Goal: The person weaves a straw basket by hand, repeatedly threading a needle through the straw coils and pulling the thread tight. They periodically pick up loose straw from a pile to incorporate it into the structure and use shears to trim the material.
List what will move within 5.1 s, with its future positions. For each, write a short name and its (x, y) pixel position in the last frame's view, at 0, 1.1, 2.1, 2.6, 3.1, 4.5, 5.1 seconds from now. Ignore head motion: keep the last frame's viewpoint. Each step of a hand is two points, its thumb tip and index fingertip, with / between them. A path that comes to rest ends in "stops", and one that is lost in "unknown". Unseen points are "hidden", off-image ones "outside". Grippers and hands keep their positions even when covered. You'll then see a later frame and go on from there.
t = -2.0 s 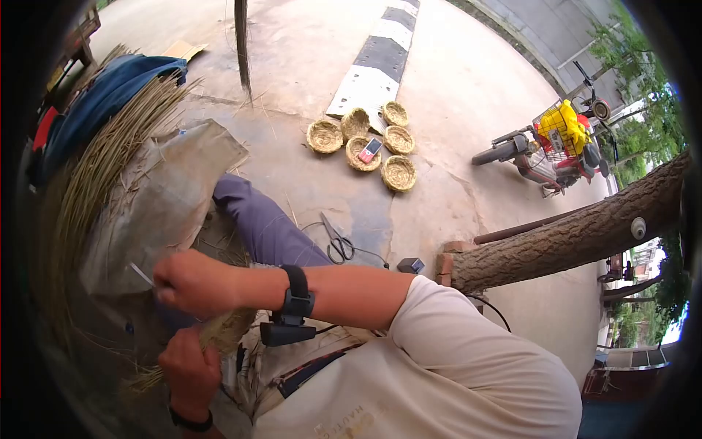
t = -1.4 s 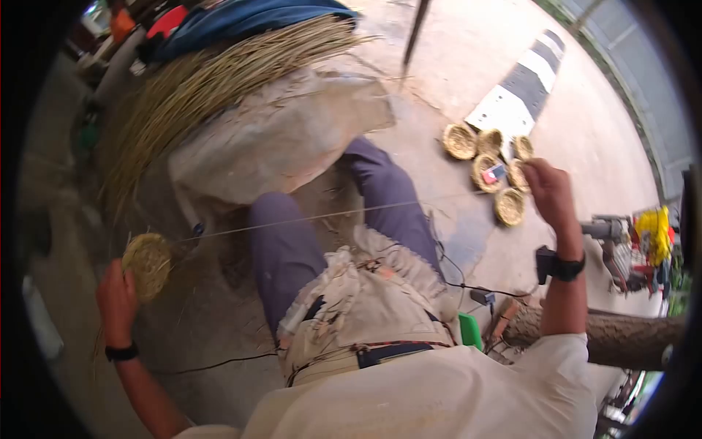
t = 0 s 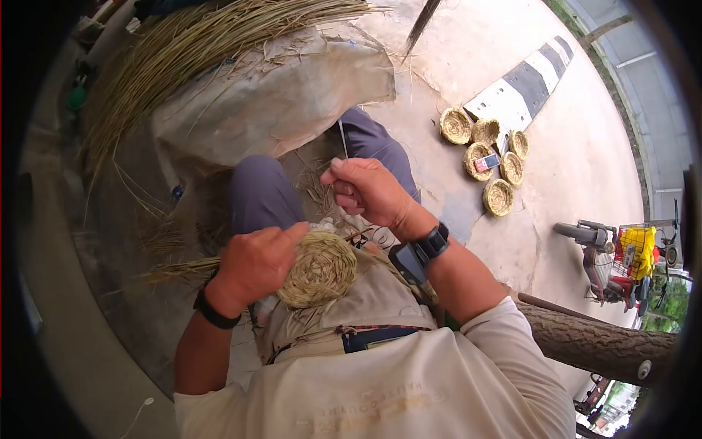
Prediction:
unfinished coiled straw basket: (316, 270) (310, 248) (245, 210) (322, 213) (324, 211) (328, 243) (126, 240)
long metal needle with thread: (343, 143) (274, 320) (425, 216) (314, 229) (313, 235) hidden (552, 185)
left hand: (292, 253)/(303, 228) (279, 254)/(280, 239) (204, 215)/(204, 205) (283, 215)/(284, 200) (284, 213)/(281, 197) (295, 238)/(298, 217) (101, 247)/(97, 239)
right hand: (333, 166)/(323, 191) (289, 318)/(276, 313) (438, 226)/(427, 211) (341, 255)/(347, 243) (332, 250)/(330, 239) (311, 171)/(299, 170) (585, 169)/(580, 156)

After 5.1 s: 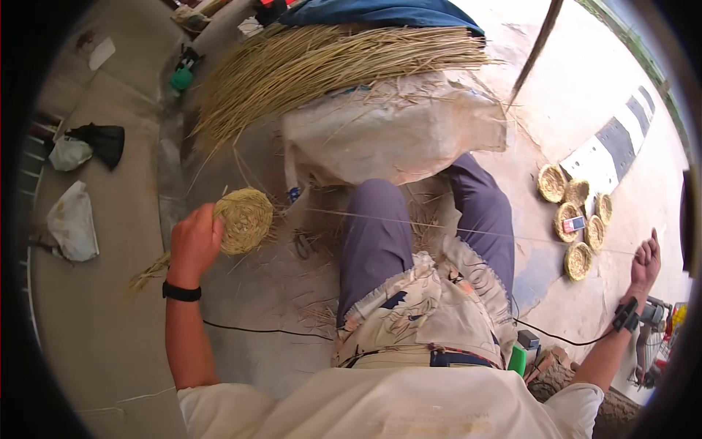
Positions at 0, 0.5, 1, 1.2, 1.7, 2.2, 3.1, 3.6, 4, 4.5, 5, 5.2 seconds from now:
unfinished coiled straw basket: (244, 221) (243, 235) (258, 245) (388, 276) (431, 295) (432, 298) (433, 288) (417, 283) (337, 230) (393, 258) (408, 254) (422, 243)
long metal needle with thread: (625, 254) hidden hidden hidden (476, 249) (437, 246) (380, 378) (441, 323) (601, 248) (396, 264) (396, 260) (393, 251)
left hand: (215, 219)/(212, 210) (222, 227)/(216, 225) (232, 238)/(229, 233) (360, 255)/(371, 227) (410, 270)/(428, 253) (405, 277)/(420, 256) (398, 282)/(405, 260) (393, 263)/(389, 258) (304, 223)/(301, 220) (361, 249)/(361, 240) (374, 250)/(373, 239) (384, 256)/(382, 245)
right hand: (655, 239)/(652, 225) (673, 233)/(673, 223) (672, 234)/(673, 219) (550, 236)/(537, 207) (480, 255)/(475, 272) (452, 256)/(464, 269) (397, 362)/(390, 354) (460, 309)/(448, 299) (615, 241)/(611, 231) (417, 289)/(416, 279) (413, 286)/(420, 279) (402, 271)/(409, 267)

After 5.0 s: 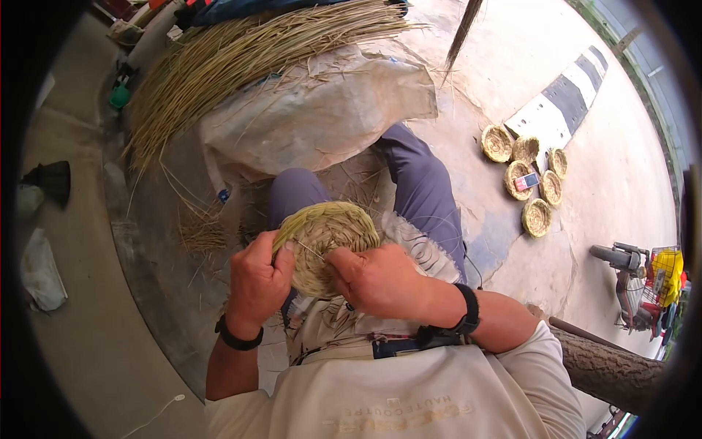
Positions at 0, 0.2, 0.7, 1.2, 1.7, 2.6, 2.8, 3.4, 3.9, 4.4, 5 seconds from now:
unfinished coiled straw basket: (325, 244) (338, 229) (330, 235) (356, 270) (196, 245) (329, 295) (330, 294) (343, 290) (348, 289) (340, 272) (282, 246)
long metal needle with thread: (313, 251) (306, 243) (286, 219) hidden hidden (301, 214) (341, 238) (389, 158) (358, 225) (282, 367) (296, 308)
left hand: (286, 245)/(284, 233) (299, 249)/(296, 238) (300, 254)/(296, 234) (318, 271)/(322, 249) (170, 248)/(164, 234) (293, 275)/(299, 250) (299, 275)/(314, 249) (317, 272)/(329, 245) (313, 276)/(314, 260) (306, 277)/(307, 252) (249, 240)/(247, 240)
right hand: (336, 276)/(343, 268) (322, 263)/(329, 256) (332, 266)/(343, 259) (308, 185)/(306, 180) (588, 154)/(578, 148) (332, 240)/(305, 209) (359, 253)/(355, 250) (383, 176)/(375, 197) (369, 239)/(381, 247) (302, 358)/(293, 352) (511, 177)/(500, 172)

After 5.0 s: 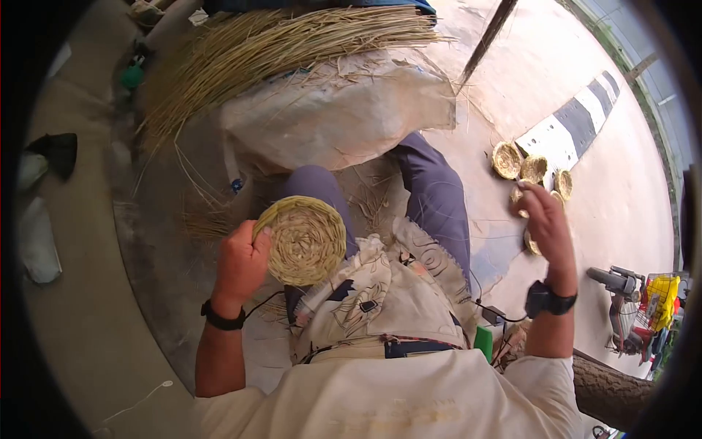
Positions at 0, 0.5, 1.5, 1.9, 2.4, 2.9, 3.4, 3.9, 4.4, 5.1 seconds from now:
unfinished coiled straw basket: (301, 240) (345, 245) (351, 231) (355, 257) (379, 279) (199, 232) (195, 255) (355, 290) (362, 288) (366, 286)
long metal needle with thread: (317, 302) (333, 255) (325, 235) (326, 207) (323, 188) hidden hidden hidden (423, 167) (434, 162)
left hand: (267, 231)/(264, 231) (305, 242)/(304, 229) (315, 239)/(308, 222) (332, 254)/(330, 240) (349, 269)/(352, 255) (172, 229)/(167, 226) (169, 252)/(164, 251) (330, 268)/(349, 244) (343, 266)/(357, 246) (328, 267)/(330, 254)
right hand: (526, 193)/(516, 187) (356, 276)/(357, 267) (361, 272)/(368, 272) (367, 240)/(381, 237) (340, 197)/(340, 188) (541, 201)/(541, 200) (602, 197)/(601, 201) (373, 247)/(363, 241) (410, 177)/(392, 191) (418, 175)/(397, 189)

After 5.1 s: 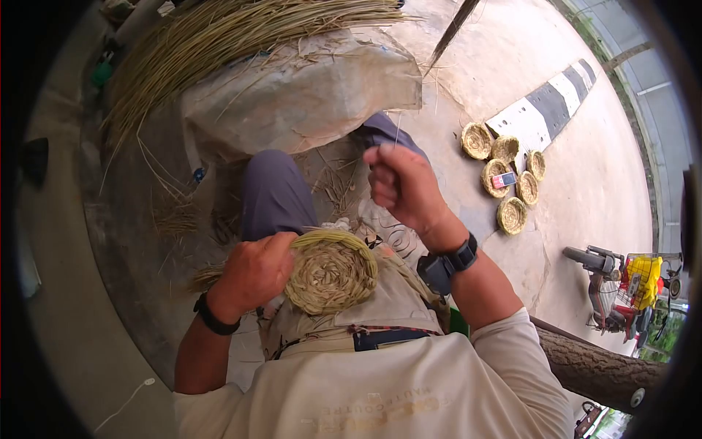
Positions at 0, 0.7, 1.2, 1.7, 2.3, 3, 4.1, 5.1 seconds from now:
unfinished coiled straw basket: (330, 271) (312, 251) (272, 211) (311, 225) (313, 210) (341, 250) (227, 262) (314, 269)
long metal needle with thread: (396, 137) (414, 173) (426, 200) (302, 236) (265, 195) hidden hidden (355, 154)
left hand: (289, 254)/(291, 240) (285, 244)/(280, 240) (232, 206)/(230, 201) (274, 225)/(270, 212) (277, 220)/(270, 206) (304, 240)/(304, 233) (193, 250)/(187, 245) (278, 256)/(282, 230)
right hand: (379, 151)/(358, 167) (323, 293)/(311, 282) (447, 208)/(434, 190) (313, 253)/(319, 248) (318, 243)/(326, 246) (296, 172)/(295, 165) (512, 138)/(500, 121) (342, 175)/(341, 198)

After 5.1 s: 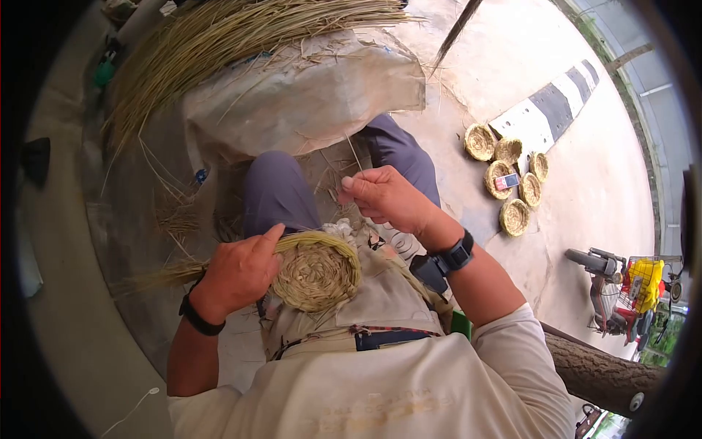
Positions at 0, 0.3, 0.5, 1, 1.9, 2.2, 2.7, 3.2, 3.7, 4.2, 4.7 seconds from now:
unfinished coiled straw basket: (315, 271) (321, 270) (326, 273) (310, 253) (268, 205) (308, 216) (325, 201) (329, 219) (352, 254) (195, 215) (201, 238)
long metal needle with thread: (355, 156) (386, 132) (358, 181) (279, 330) (422, 214) (303, 231) (298, 218) (317, 175) (338, 131) hidden hidden
left hand: (278, 257)/(283, 232) (284, 258)/(284, 243) (288, 257)/(291, 240) (282, 251)/(280, 243) (229, 203)/(227, 190) (269, 214)/(266, 198) (286, 220)/(279, 202) (301, 225)/(296, 208) (323, 241)/(321, 236) (163, 215)/(157, 199) (171, 231)/(167, 220)
right hand: (343, 178)/(342, 200) (365, 147)/(353, 163) (257, 194)/(251, 209) (291, 329)/(291, 326) (428, 224)/(417, 214) (321, 247)/(319, 239) (309, 231)/(314, 231) (326, 234)/(342, 234) (324, 166)/(327, 163) (576, 144)/(559, 124) (556, 152)/(549, 136)

